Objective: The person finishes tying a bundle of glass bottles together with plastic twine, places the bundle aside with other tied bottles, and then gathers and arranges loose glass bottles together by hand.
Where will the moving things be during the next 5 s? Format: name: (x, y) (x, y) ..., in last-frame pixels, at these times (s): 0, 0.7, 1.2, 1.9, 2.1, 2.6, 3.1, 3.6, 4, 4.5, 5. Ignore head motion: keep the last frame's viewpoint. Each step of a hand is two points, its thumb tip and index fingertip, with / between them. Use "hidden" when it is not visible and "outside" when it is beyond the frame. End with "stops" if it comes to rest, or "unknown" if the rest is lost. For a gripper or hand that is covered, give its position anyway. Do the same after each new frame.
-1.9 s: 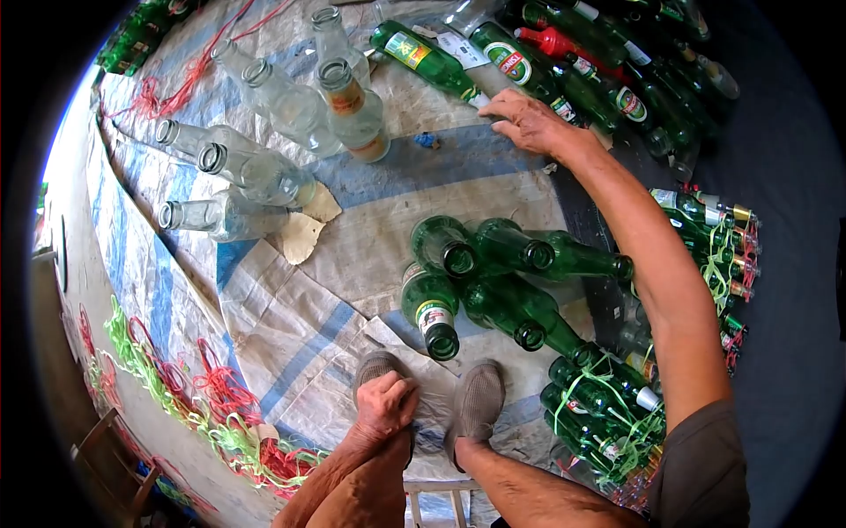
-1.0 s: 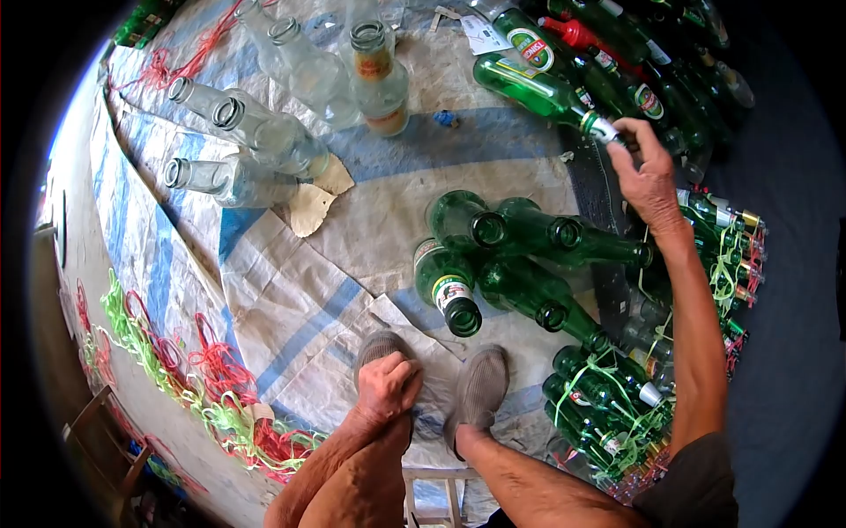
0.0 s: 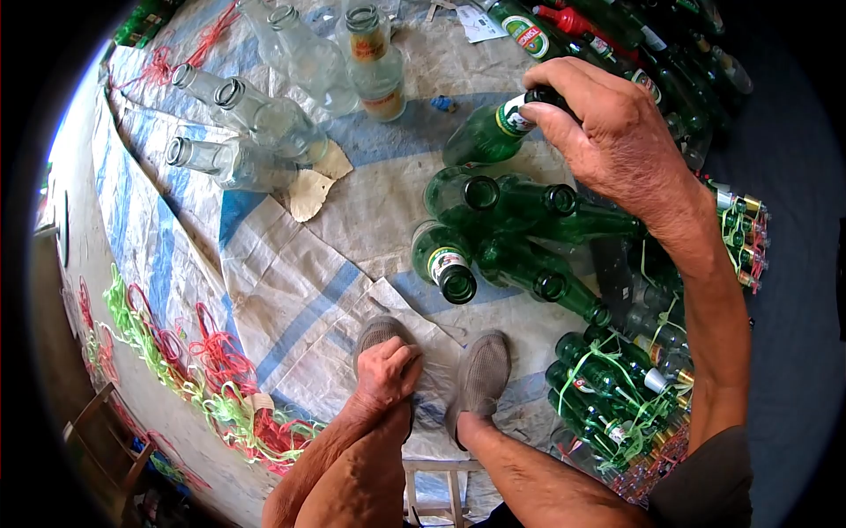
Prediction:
green beer bottle with white neck label: (492, 131) (476, 141) (473, 142) (482, 137) stops
green beer bottle with white neck label: (529, 37) (529, 37) (529, 37) (529, 37) (529, 37) (533, 41) (550, 68) (583, 109) (572, 135) (556, 146) (551, 150)
right hand: (539, 108)/(538, 83) (520, 122)/(515, 95) (510, 136)/(508, 100) (579, 80)/(576, 73) (588, 92)/(595, 74) (571, 101)/(587, 90) (592, 128)/(602, 128) (634, 127)/(642, 118) (617, 132)/(623, 118) (595, 146)/(606, 127) (592, 148)/(600, 128)

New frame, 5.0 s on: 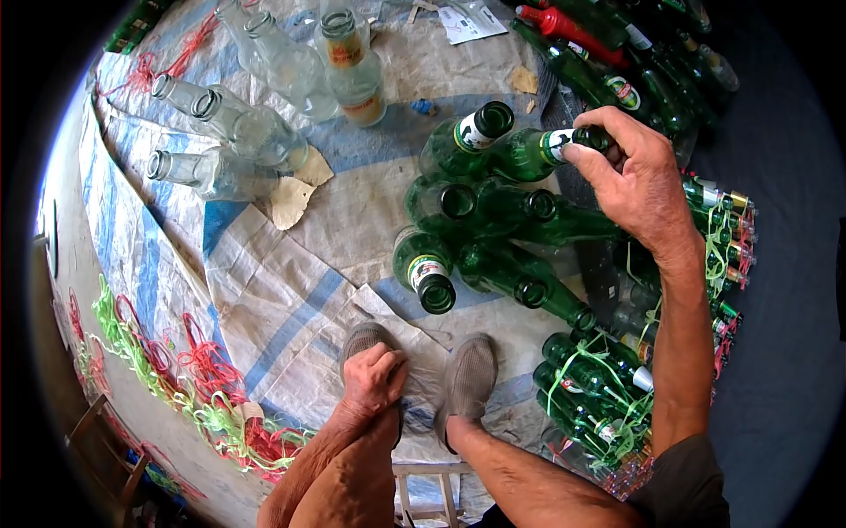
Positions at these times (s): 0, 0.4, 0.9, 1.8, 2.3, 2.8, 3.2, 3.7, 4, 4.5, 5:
green beer bottle with white neck label: (613, 86) (613, 86) (613, 86) (613, 86) (613, 86) (610, 72) (607, 76) (608, 91) (601, 99) (596, 109) (605, 130)
plain green glass bottle: (574, 75) (574, 75) (574, 75) (567, 68) (540, 96) stops
right hand: (573, 150)/(582, 129) (566, 160)/(577, 138) (587, 128)/(575, 133) (586, 103)/(600, 97) (601, 108)/(623, 79) (603, 114)/(623, 82) (603, 114)/(622, 84) (606, 121)/(621, 93) (601, 127)/(615, 95) (597, 138)/(612, 115) (592, 149)/(614, 127)

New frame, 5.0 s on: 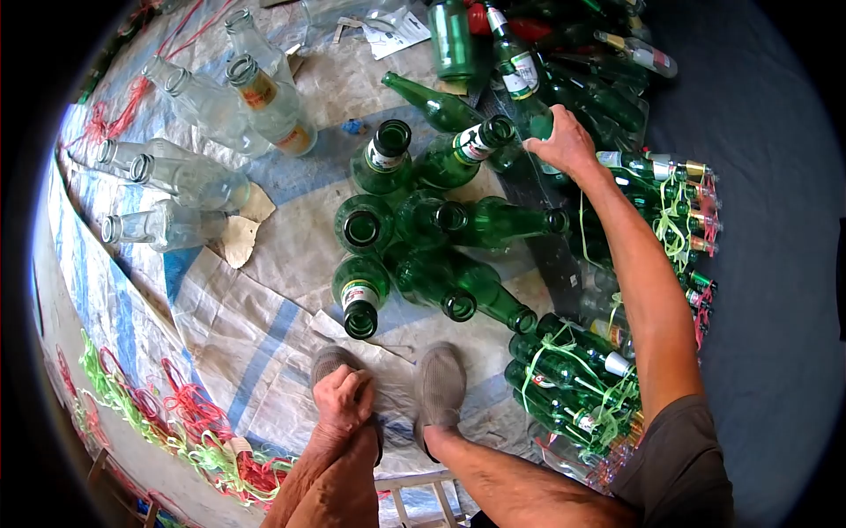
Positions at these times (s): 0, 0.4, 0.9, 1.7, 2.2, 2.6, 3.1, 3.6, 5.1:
green beer bottle with white neck label: (535, 121) (571, 137) (546, 168) (511, 174) (517, 172) stops
plain green glass bottle: (447, 111) (447, 111) (447, 111) (447, 111) (447, 111) (447, 111) (447, 111) (468, 124) (571, 227)
right hand: (530, 141)/(551, 115) (553, 145)/(578, 129) (526, 191)/(546, 161) (497, 202)/(503, 146) (500, 201)/(509, 138) (502, 197)/(511, 138) (507, 158)/(506, 125) (524, 201)/(530, 170) (544, 253)/(558, 215)

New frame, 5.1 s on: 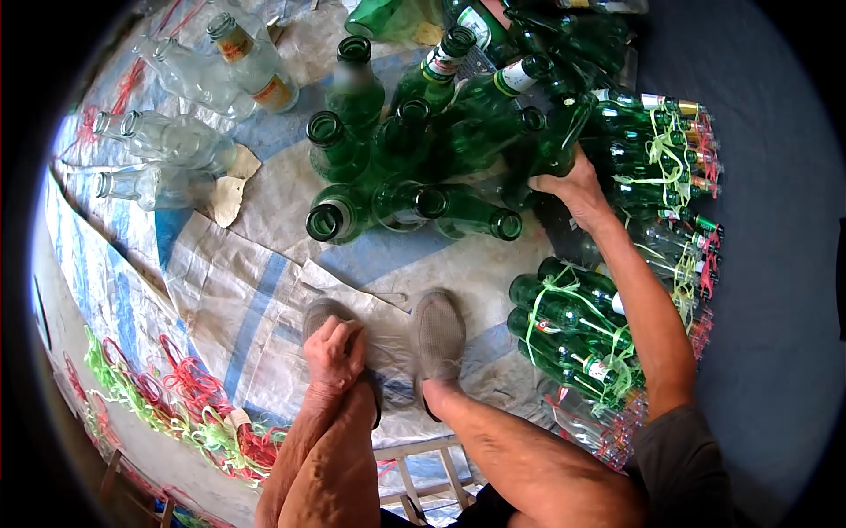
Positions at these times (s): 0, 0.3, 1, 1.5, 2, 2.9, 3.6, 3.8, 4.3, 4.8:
plain green glass bottle: (555, 143) (553, 174) (563, 208) (565, 214) (592, 217) stops
left hand: (359, 332)/(358, 327) (358, 334)/(358, 329) (361, 334)/(359, 330) (359, 335)/(358, 330) (359, 333)/(358, 328) (359, 337)/(356, 331) (255, 177)/(274, 169) (267, 128)/(288, 122) (314, 89)/(340, 95) (312, 100)/(350, 104)
right hand: (534, 182)/(545, 145) (546, 203)/(560, 156) (561, 226)/(571, 188) (566, 234)/(579, 193) (580, 249)/(595, 208) (555, 153)/(530, 148) (517, 101)/(486, 95) (507, 87)/(477, 85) (477, 84)/(458, 94) (461, 108)/(450, 99)

